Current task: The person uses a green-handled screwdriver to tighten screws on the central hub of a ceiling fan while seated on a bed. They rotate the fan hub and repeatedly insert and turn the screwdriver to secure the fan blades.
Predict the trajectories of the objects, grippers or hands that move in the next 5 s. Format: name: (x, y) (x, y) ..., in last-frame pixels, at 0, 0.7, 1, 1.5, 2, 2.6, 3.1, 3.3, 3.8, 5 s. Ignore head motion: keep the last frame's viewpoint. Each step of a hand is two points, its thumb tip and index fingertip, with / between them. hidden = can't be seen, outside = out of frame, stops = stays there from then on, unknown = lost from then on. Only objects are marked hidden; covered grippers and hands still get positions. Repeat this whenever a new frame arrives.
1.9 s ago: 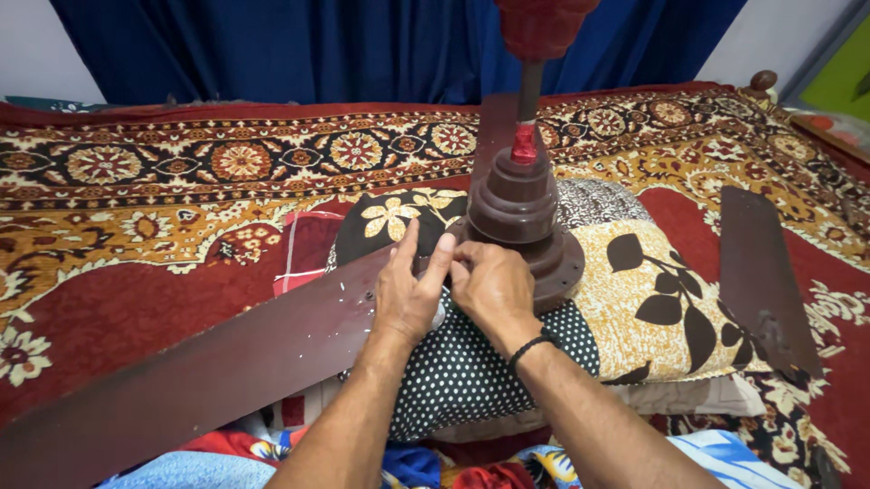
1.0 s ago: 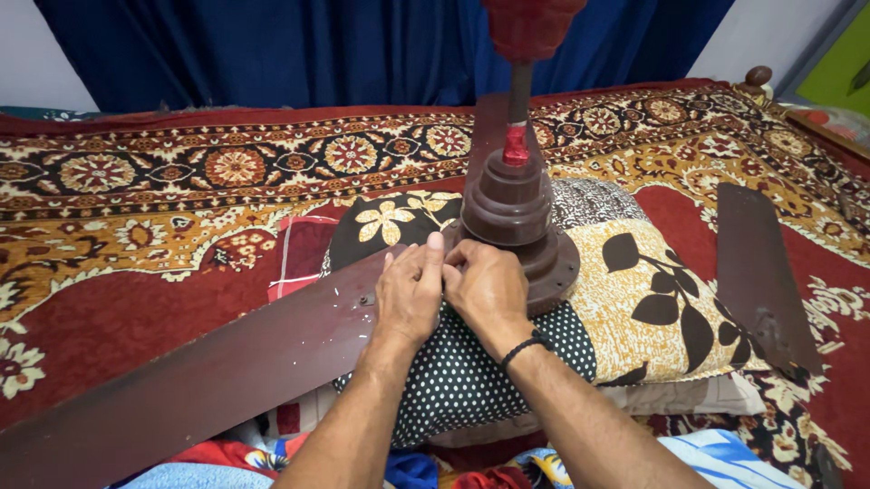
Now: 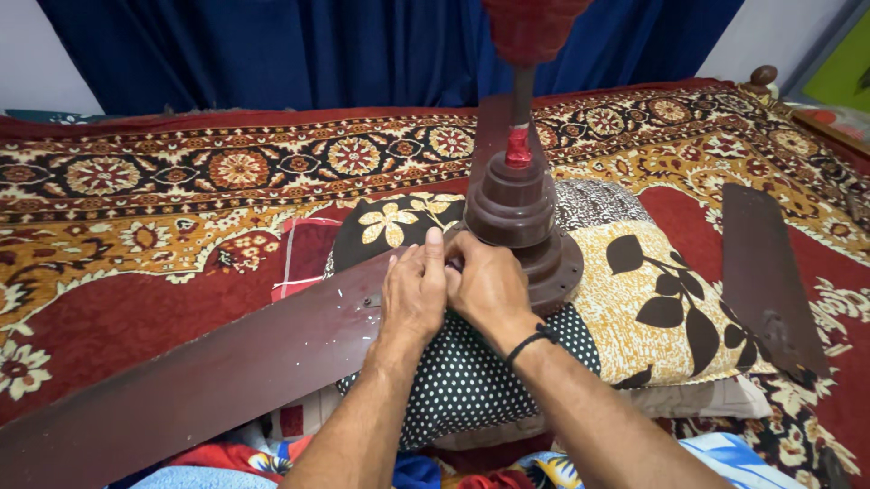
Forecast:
left hand: (432, 235)/(451, 256) (431, 233)/(418, 228) (437, 237)/(423, 233) (433, 237)/(414, 230) stops

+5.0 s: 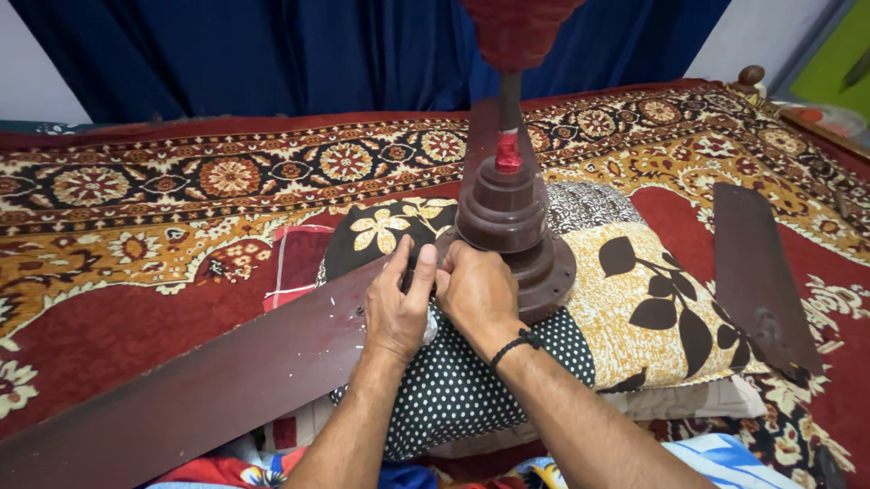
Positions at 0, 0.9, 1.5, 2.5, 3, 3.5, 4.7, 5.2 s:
right hand: (434, 269)/(448, 270) (441, 271)/(443, 270) (441, 273)/(453, 267) (441, 273)/(454, 271) (442, 274)/(455, 267) (442, 272)/(452, 270) (444, 264)/(444, 247) (445, 273)/(445, 265)

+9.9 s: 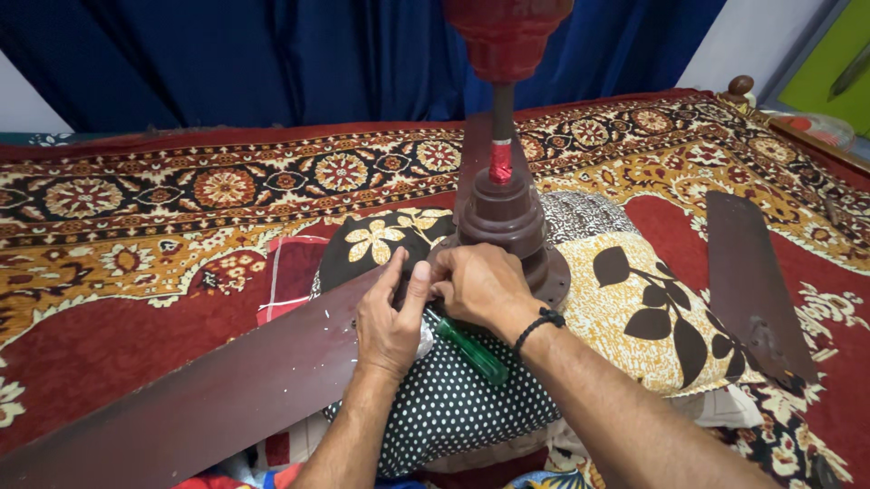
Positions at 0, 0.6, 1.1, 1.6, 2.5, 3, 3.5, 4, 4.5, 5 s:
brown fan blade with white specks: (201, 395) (204, 399) (206, 402) (209, 392) (200, 403) (149, 434) stops
left hand: (424, 266)/(400, 249) (437, 268)/(408, 252) (414, 293)/(380, 251) (410, 315)/(375, 270) (413, 310)/(375, 255) (414, 232)/(364, 161) (407, 226)/(359, 153) (416, 231)/(366, 161) (417, 234)/(367, 166) (428, 236)/(381, 169)

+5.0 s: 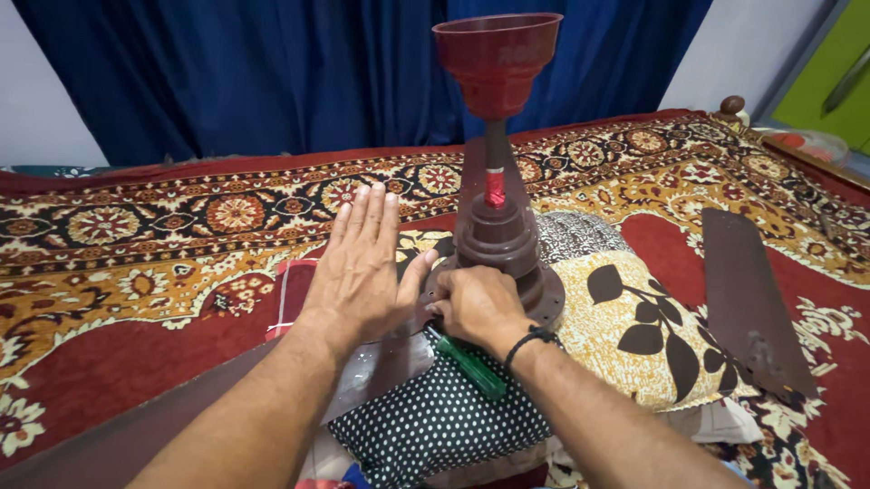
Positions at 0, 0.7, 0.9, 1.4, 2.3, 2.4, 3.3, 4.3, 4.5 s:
brown fan blade with white specks: (179, 407) (179, 407) (179, 407) (179, 407) (179, 407) (179, 407) (179, 407) (244, 361) (248, 327)
left hand: (429, 254)/(386, 193) (442, 248)/(392, 198) (444, 251)/(394, 201) (444, 255)/(394, 205) (446, 260)/(396, 208) (446, 262)/(397, 211) (445, 269)/(398, 217) (445, 281)/(401, 231) (441, 286)/(398, 236)

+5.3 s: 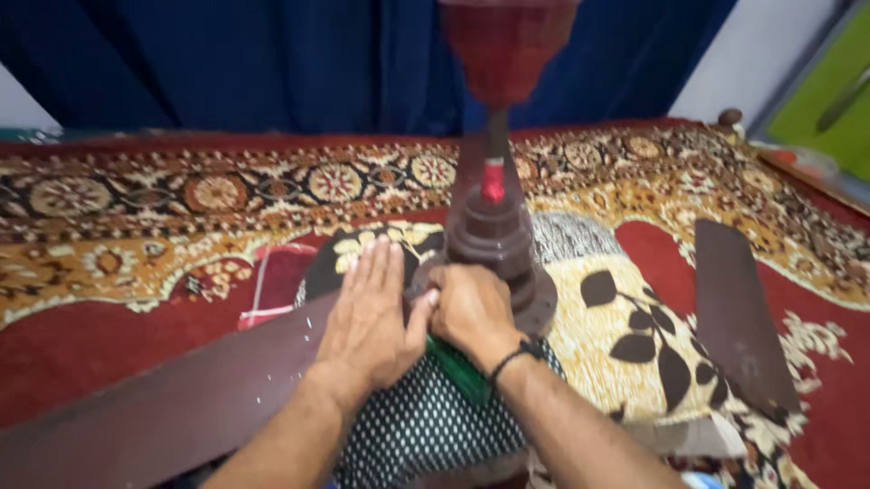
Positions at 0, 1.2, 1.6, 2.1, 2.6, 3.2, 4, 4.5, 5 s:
brown ceiling fan hub with rod and red canopy: (492, 246) (495, 249) (493, 253) (492, 255) (497, 264) (484, 254) stops
brown fan blade with white specks: (186, 401) (181, 407) (167, 418) (150, 428) (171, 418) (176, 391) (170, 393) (165, 400) (172, 406)
left hand: (430, 297)/(389, 244) (451, 367)/(393, 285) (449, 368)/(390, 287) (447, 369)/(389, 289) (450, 370)/(393, 292) (405, 299)/(365, 264) (404, 302)/(366, 268) (380, 286)/(360, 267) (393, 334)/(386, 293)
right hand: (428, 297)/(431, 292) (419, 308)/(436, 300) (418, 310)/(434, 299) (416, 309)/(432, 299) (423, 312)/(436, 306) (418, 298)/(430, 300) (417, 303)/(425, 299) stops

